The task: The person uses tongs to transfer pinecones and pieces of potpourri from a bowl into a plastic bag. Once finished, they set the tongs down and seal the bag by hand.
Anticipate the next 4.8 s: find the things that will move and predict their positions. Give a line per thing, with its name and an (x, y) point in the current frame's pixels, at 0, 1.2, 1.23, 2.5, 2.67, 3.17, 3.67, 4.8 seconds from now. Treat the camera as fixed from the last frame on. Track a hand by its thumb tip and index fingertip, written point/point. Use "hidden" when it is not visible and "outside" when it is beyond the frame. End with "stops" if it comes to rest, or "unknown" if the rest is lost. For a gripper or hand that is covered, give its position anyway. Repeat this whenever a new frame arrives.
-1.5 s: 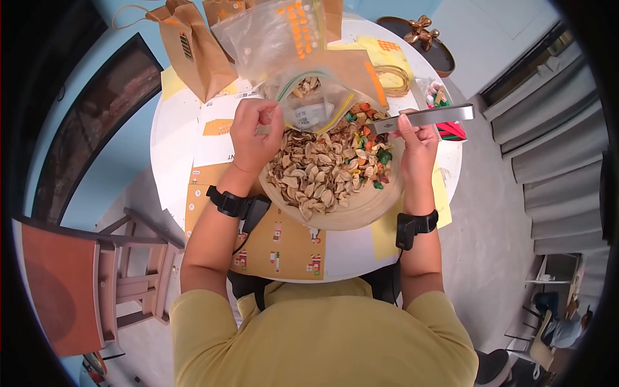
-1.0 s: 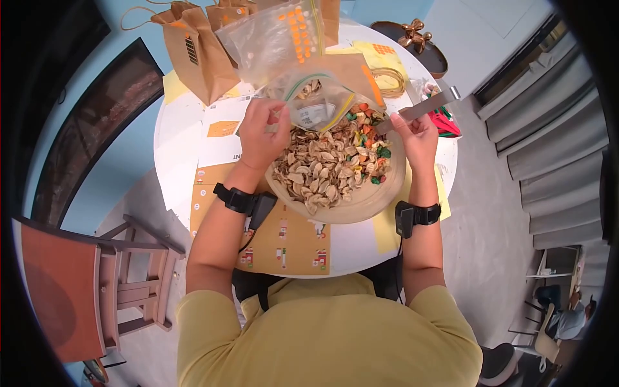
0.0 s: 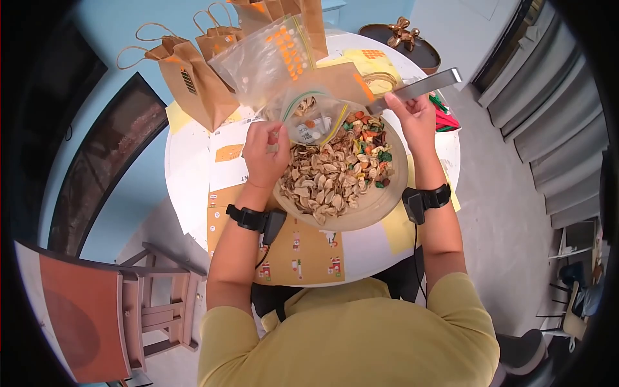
metal tongs: (414, 91) (395, 77) (402, 78) (396, 93) (414, 92) (397, 93) (413, 90) (397, 95)
right hand: (389, 94)/(394, 85) (362, 90)/(366, 78) (372, 87)/(375, 76) (375, 97)/(376, 92) (386, 91)/(390, 86) (377, 98)/(380, 95) (391, 92)/(393, 85) (369, 113)/(371, 101)

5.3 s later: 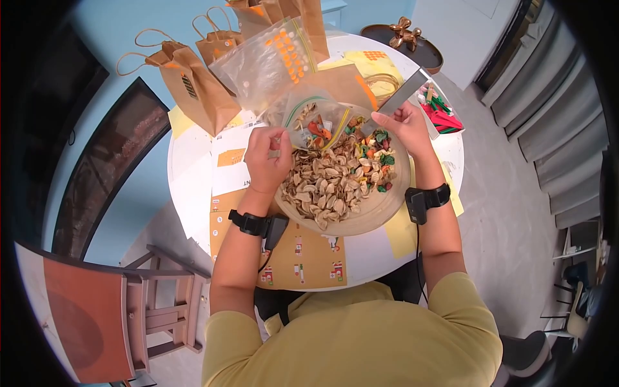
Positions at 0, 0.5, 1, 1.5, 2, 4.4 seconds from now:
metal tongs: (396, 101) (408, 97) (396, 101) (408, 97) (400, 98) (391, 105)
right hand: (376, 113)/(379, 104) (385, 108)/(387, 100) (374, 117)/(378, 109) (381, 106)/(384, 92) (379, 115)/(383, 111) (374, 112)/(377, 111)

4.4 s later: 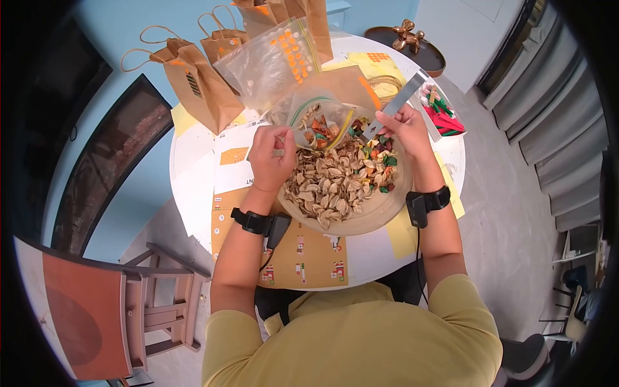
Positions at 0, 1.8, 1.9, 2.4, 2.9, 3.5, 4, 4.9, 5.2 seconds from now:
metal tongs: (395, 106) (398, 114) (402, 114) (383, 114) (416, 99) (407, 106) (408, 103) (397, 112) (402, 109)
right hand: (378, 113)/(380, 112) (382, 141)/(382, 129) (386, 136)/(386, 125) (359, 126)/(362, 110) (400, 104)/(406, 103) (393, 111)/(396, 115) (393, 109)/(398, 111) (384, 123)/(388, 121) (388, 119)/(392, 119)

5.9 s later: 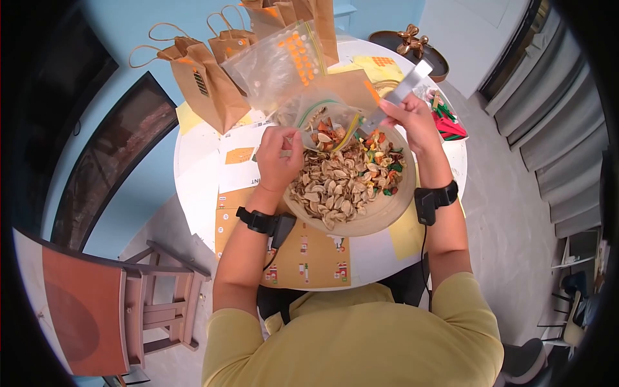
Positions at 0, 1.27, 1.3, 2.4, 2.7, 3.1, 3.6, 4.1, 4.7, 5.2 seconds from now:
metal tongs: (396, 97) (415, 136) (415, 136) (420, 130) (420, 146) (417, 147) (372, 80) (417, 132) (415, 140) (394, 92)
right hand: (381, 102)/(381, 99) (401, 141)/(405, 143) (402, 140)/(405, 142) (406, 133)/(412, 132) (410, 148)/(415, 151) (405, 149)/(407, 150) (356, 88)/(361, 85) (402, 134)/(409, 134) (401, 142)/(404, 140) (373, 98)/(380, 90)

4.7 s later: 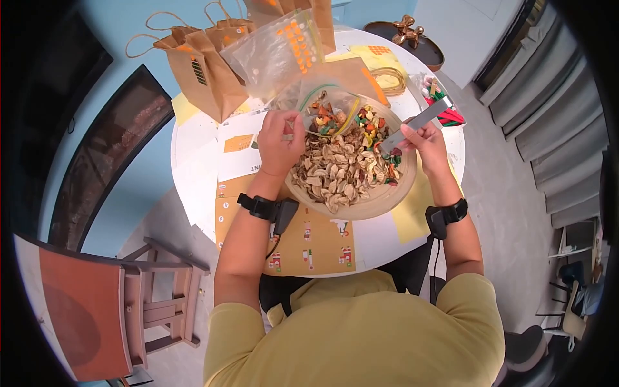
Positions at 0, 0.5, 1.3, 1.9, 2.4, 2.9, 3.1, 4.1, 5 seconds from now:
metal tongs: (416, 124) (397, 75) (431, 154) (428, 158) (425, 162) (418, 160) (421, 160) (430, 163) (430, 163)
clear zip bag with green and yellow seal: (324, 107) (322, 107) (326, 109) (328, 109) (332, 109) (331, 107) (328, 106) (301, 42) (328, 69)
left hand: (298, 118)/(297, 116) (298, 118)/(296, 116) (300, 118)/(298, 116) (301, 119)/(299, 117) (305, 119)/(297, 108) (302, 135)/(307, 119) (299, 131)/(305, 120) (249, 18)/(246, 14) (283, 76)/(280, 64)
right hand: (402, 126)/(404, 125) (376, 81)/(382, 74) (449, 156)/(443, 147) (436, 174)/(442, 160) (436, 179)/(443, 158) (428, 187)/(429, 156) (428, 178)/(430, 149) (358, 1)/outside (376, 60)/(377, 53)

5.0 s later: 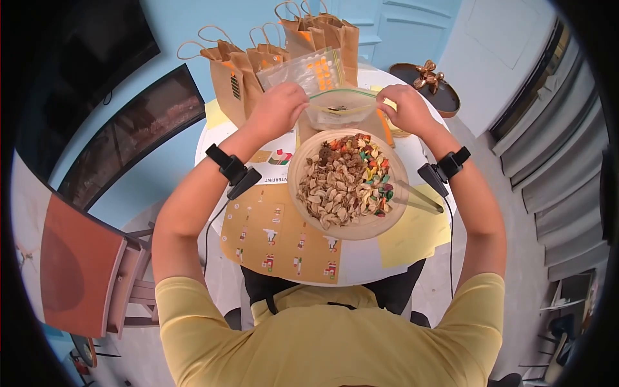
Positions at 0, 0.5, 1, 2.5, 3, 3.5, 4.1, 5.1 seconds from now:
clear zip bag with green and yellow seal: (340, 108) (345, 107) (345, 121) (344, 126) (344, 124) (355, 125) stops
pink sealing clip: hidden hidden hidden hidden hidden hidden (440, 155) (398, 134)
left hand: (304, 108)/(303, 98) (327, 123)/(319, 88) (316, 126)/(313, 131) (327, 134)/(324, 128) (321, 134)/(322, 132) (345, 135)/(346, 130) stops
right hand: (382, 105)/(383, 99) (370, 118)/(371, 93) (375, 129)/(374, 131) (362, 128)/(371, 136) (360, 135)/(365, 125) (363, 133)/(365, 129) (451, 160)/(451, 157) (403, 124)/(398, 125)

